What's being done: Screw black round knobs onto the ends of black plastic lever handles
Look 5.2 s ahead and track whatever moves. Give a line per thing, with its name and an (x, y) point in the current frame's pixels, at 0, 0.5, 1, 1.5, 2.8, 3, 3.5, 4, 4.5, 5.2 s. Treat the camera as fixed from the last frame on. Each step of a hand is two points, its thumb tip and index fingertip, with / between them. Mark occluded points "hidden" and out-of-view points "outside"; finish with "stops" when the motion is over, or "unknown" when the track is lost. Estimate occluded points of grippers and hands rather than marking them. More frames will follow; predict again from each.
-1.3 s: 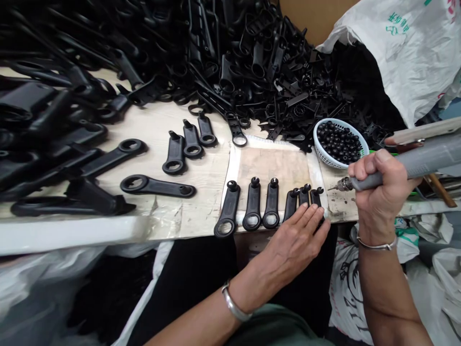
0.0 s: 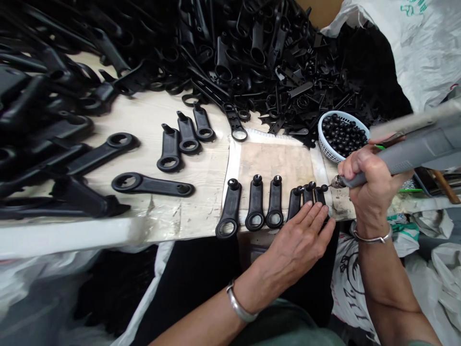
grey electric screwdriver: (403, 159) (400, 155) (417, 162) (393, 151) (396, 155) (379, 133) (356, 115) (410, 138) (406, 154) (398, 159)
right hand: (357, 151)/(374, 143) (346, 153)/(354, 165) (371, 155)/(392, 135) (348, 147)/(367, 131) (356, 151)/(375, 134) (336, 132)/(351, 120) (304, 129)/(318, 116) (368, 127)/(388, 113) (365, 144)/(385, 131) (360, 147)/(387, 135)

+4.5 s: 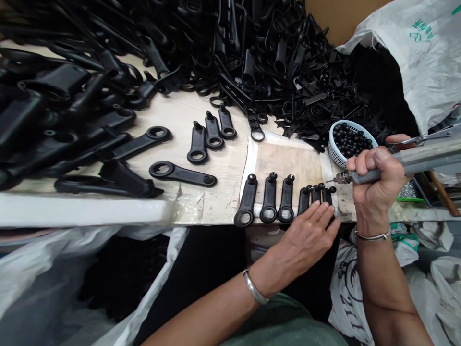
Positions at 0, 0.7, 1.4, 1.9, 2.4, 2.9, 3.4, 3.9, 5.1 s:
grey electric screwdriver: (409, 161) (401, 164) (390, 158) (377, 151) (394, 164) (380, 168) (384, 169) (375, 165) (372, 149)
right hand: (374, 151)/(392, 141) (370, 152)/(393, 144) (354, 151)/(372, 144) (329, 153)/(346, 153) (348, 162)/(365, 146) (349, 166)/(367, 149) (355, 160)/(374, 146) (344, 152)/(363, 146) (311, 164)/(325, 172)

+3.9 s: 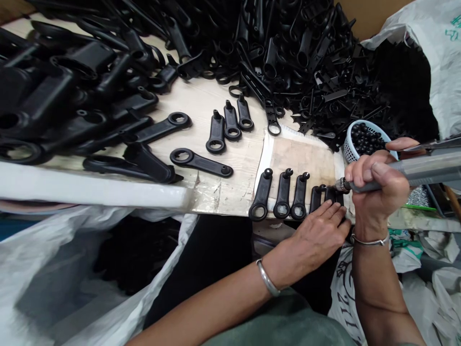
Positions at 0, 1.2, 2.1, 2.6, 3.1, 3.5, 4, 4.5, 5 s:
grey electric screwdriver: (414, 173) (410, 156) outside outside outside outside outside outside hidden
black plastic lever handle: (340, 201) (340, 201) (340, 201) (340, 201) (347, 204) (356, 204) (361, 211) (345, 188) (293, 181)
black plastic lever handle: (329, 197) (329, 197) (329, 197) (329, 197) (332, 210) (339, 216) (345, 230) (320, 220) (280, 222)
black plastic lever handle: (316, 200) (316, 200) (316, 200) (316, 200) (312, 222) (320, 237) (327, 261) (312, 245) (268, 259)
left hand: (339, 230)/(347, 221) (342, 230)/(346, 223) (346, 198)/(345, 191) (344, 194)/(338, 186) (350, 191)/(340, 185) (356, 186)/(345, 181) (365, 189)/(345, 181) (335, 159)/(330, 164) (264, 140)/(265, 151)
right hand: (375, 156)/(394, 151) (336, 164)/(346, 174) (442, 233)/outside (431, 239)/(450, 232) outside (454, 287)/outside (339, 250)/(333, 222) (352, 251)/(339, 229) (259, 296)/(287, 224)

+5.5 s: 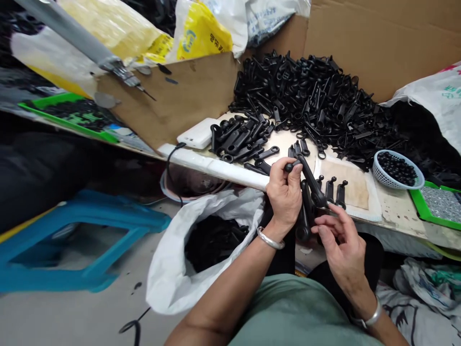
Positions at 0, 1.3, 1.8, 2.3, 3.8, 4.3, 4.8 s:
grey electric screwdriver: outside outside outside outside outside outside (420, 169)
black plastic lever handle: (310, 181) (276, 208) hidden hidden hidden hidden hidden
black plastic lever handle: (341, 195) (341, 195) (341, 195) (341, 195) (354, 202) stops
black plastic lever handle: (329, 190) (329, 190) (329, 190) (327, 190) (341, 195) stops
black plastic lever handle: (319, 183) (319, 183) (319, 183) (314, 185) (330, 194) stops
left hand: (298, 164)/(294, 163) (264, 199)/(263, 195) (243, 211)/(241, 205) (324, 212)/(332, 199) (345, 219)/(355, 210) (348, 219)/(357, 214) (349, 219)/(359, 214)
right hand: (317, 227)/(323, 206) (277, 220)/(272, 208) (344, 230)/(341, 226) unknown

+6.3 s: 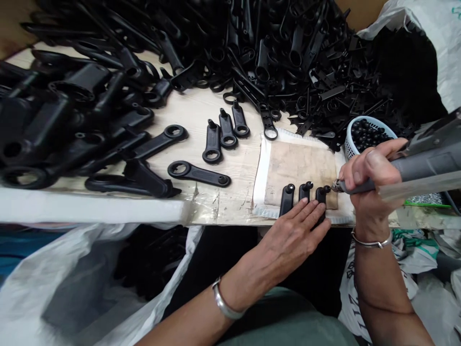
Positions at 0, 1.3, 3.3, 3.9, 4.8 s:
grey electric screwdriver: (407, 170) (389, 160) hidden (392, 166) (365, 169)
left hand: (317, 231)/(329, 222) (321, 229)/(329, 220) (320, 231)/(329, 220) (321, 228)/(328, 221) (295, 230)/(305, 215)
right hand: (365, 143)/(374, 173) (359, 134)/(374, 143) unknown

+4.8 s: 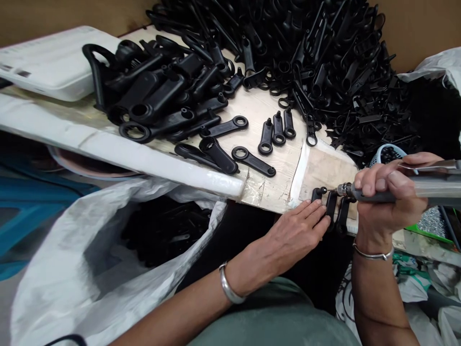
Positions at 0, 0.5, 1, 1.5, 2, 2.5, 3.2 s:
grey electric screwdriver: (414, 188) (402, 186) (396, 185) (396, 184) (394, 182) (394, 179) (405, 173)
right hand: (383, 172)/(386, 192) (371, 168)/(372, 189) (363, 166)/(374, 173) (377, 170)/(383, 188) (370, 165)/(371, 189) (365, 159)/(370, 180) (355, 167)/(374, 156)

